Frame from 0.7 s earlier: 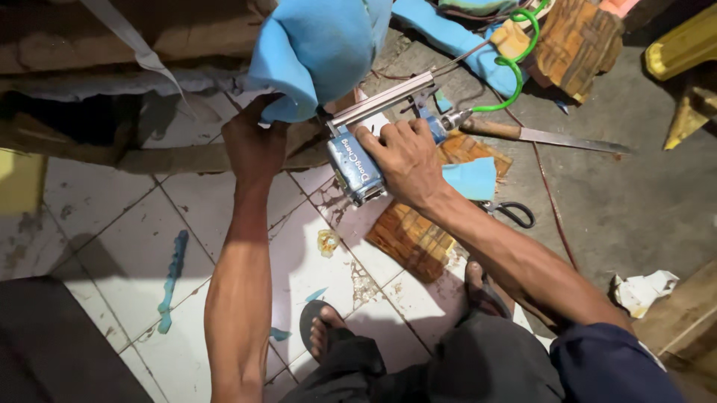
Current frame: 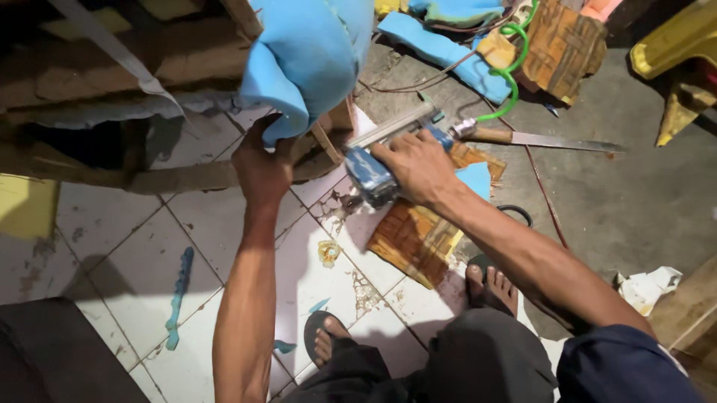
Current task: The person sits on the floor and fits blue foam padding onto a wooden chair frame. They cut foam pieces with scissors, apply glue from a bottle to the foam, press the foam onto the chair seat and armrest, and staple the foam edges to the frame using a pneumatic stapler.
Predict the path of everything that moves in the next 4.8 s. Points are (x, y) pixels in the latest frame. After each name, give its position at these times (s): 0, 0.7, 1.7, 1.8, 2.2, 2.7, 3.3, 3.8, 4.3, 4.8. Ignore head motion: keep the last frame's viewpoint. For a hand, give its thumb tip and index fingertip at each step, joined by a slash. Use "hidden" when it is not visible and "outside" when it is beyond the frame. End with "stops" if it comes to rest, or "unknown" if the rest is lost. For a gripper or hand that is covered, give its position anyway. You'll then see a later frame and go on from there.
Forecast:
blue pneumatic stapler: (390, 159) (568, 188) (593, 156) stops
long knife with wooden handle: (532, 139) (532, 139) (532, 139) (532, 139) (532, 139) (532, 139) (532, 139) (532, 139) (531, 131) (524, 189)
left hand: (290, 131)/(276, 113) (297, 125)/(261, 112) (296, 133)/(279, 132) (303, 153)/(278, 156) (330, 35)/outside (322, 40)/outside (338, 32)/outside (365, 48)/outside (360, 40)/outside (269, 79)/(242, 60)
right hand: (388, 168)/(371, 150) (545, 196)/(531, 187) (487, 200)/(473, 184) (444, 186)/(436, 164) (340, 65)/outside (335, 66)/outside (337, 102)/(382, 46) (447, 120)/(470, 95) (486, 106)/(502, 109) (531, 214)/(533, 188)

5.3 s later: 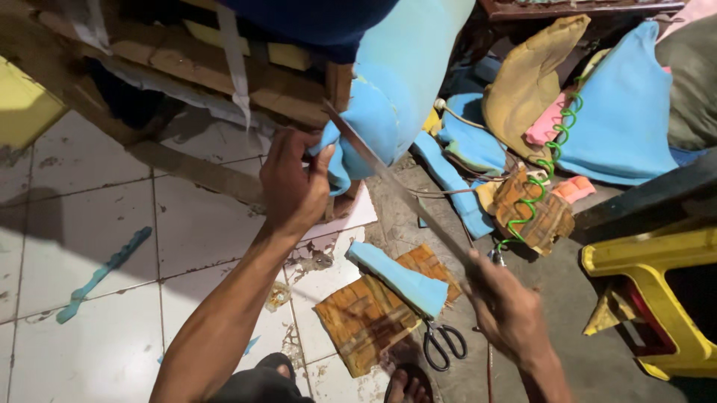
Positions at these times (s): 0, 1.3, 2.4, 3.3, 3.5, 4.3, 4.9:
long knife with wooden handle: (417, 208) (387, 214) (362, 212) (390, 243) (391, 236) (348, 196) (441, 330)
blue foam offcut strip: (328, 154) (301, 175) (239, 188) (324, 191) (323, 187) (326, 187) (278, 240)
left hand: (333, 149)/(316, 143) (281, 177)/(265, 172) (183, 187)/(166, 184) (333, 197)/(319, 179) (316, 195)/(314, 196) (318, 194)/(316, 203) (284, 230)/(272, 229)
right hand: (470, 291)/(478, 259) (410, 253)/(414, 236) (382, 250)/(383, 231) (422, 293)/(428, 274) (418, 287)/(423, 262) (382, 244)/(380, 220) (433, 324)/(446, 296)

